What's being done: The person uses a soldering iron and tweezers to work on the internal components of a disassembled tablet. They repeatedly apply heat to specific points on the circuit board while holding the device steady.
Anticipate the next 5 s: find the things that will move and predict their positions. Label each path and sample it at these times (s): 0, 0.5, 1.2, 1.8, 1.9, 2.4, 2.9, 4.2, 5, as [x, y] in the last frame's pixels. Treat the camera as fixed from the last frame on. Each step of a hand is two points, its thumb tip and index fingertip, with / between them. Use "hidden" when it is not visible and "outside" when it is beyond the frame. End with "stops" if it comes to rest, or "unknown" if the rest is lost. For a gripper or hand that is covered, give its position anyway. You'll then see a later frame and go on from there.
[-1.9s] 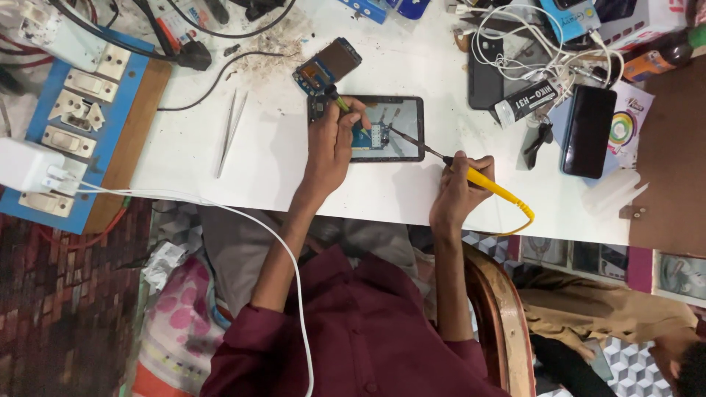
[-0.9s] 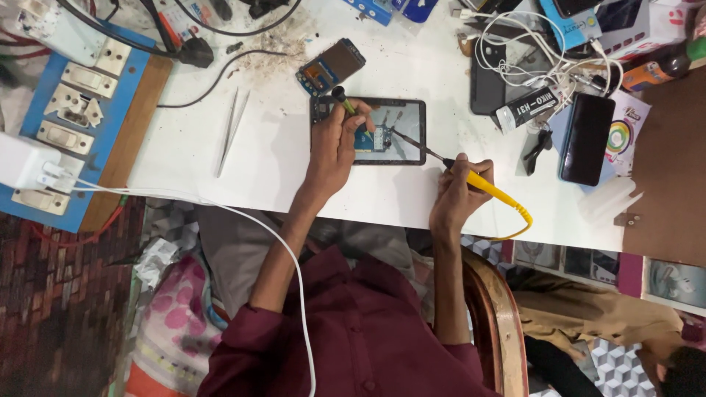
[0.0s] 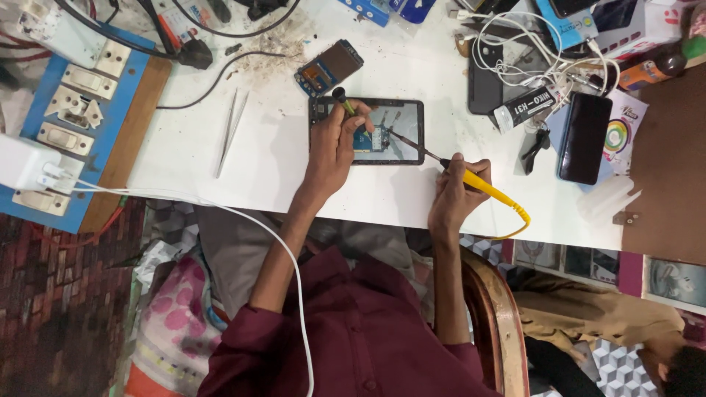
yellow soldering iron: [468, 176] [469, 176] [467, 175] [466, 175] [465, 174] [465, 174] [468, 176] [479, 167] [479, 169]
right hand: [459, 155]/[464, 173] [459, 154]/[464, 171] [458, 155]/[462, 171] [455, 155]/[462, 171] [453, 153]/[462, 170] [454, 154]/[460, 170] [458, 155]/[465, 172] [471, 156]/[474, 157] [472, 156]/[467, 163]

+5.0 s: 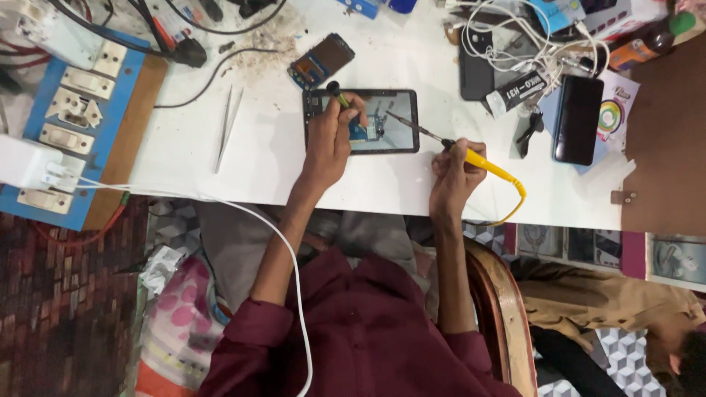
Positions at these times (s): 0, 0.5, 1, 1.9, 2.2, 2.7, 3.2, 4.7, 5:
left hand: [347, 109]/[360, 107] [341, 101]/[355, 101] [348, 104]/[358, 102] [353, 107]/[361, 103] [352, 106]/[360, 102] [353, 106]/[361, 103] [359, 103]/[368, 101] [362, 109]/[369, 109] [362, 109]/[370, 110]

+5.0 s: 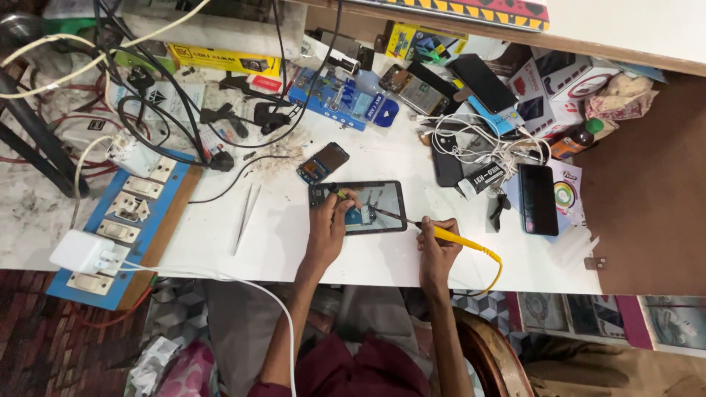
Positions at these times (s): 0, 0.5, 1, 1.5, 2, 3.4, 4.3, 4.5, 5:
yellow soldering iron: [438, 232] [439, 233] [438, 233] [440, 234] [439, 235] [436, 229] [437, 235] [442, 235] [452, 230]
right hand: [427, 220]/[433, 228] [428, 221]/[435, 230] [427, 220]/[434, 229] [427, 221]/[436, 230] [427, 221]/[435, 233] [426, 218]/[429, 226] [425, 221]/[430, 232] [430, 219]/[434, 229] [455, 225]/[444, 220]

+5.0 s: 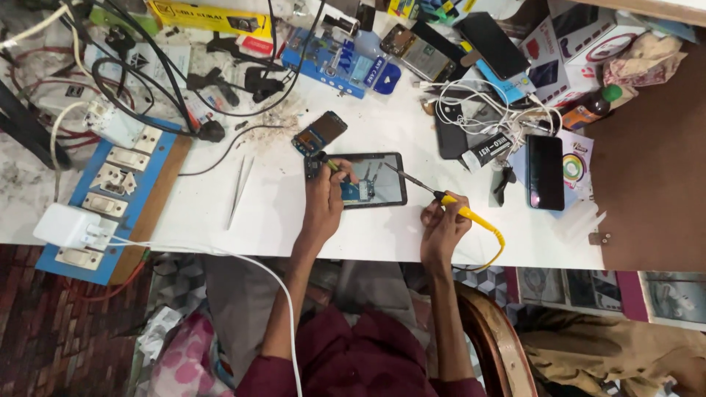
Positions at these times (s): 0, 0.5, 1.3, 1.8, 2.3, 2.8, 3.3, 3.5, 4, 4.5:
right hand: [459, 202]/[447, 196] [436, 195]/[439, 206] [457, 197]/[448, 191] [447, 196]/[448, 204] [436, 197]/[440, 206] stops

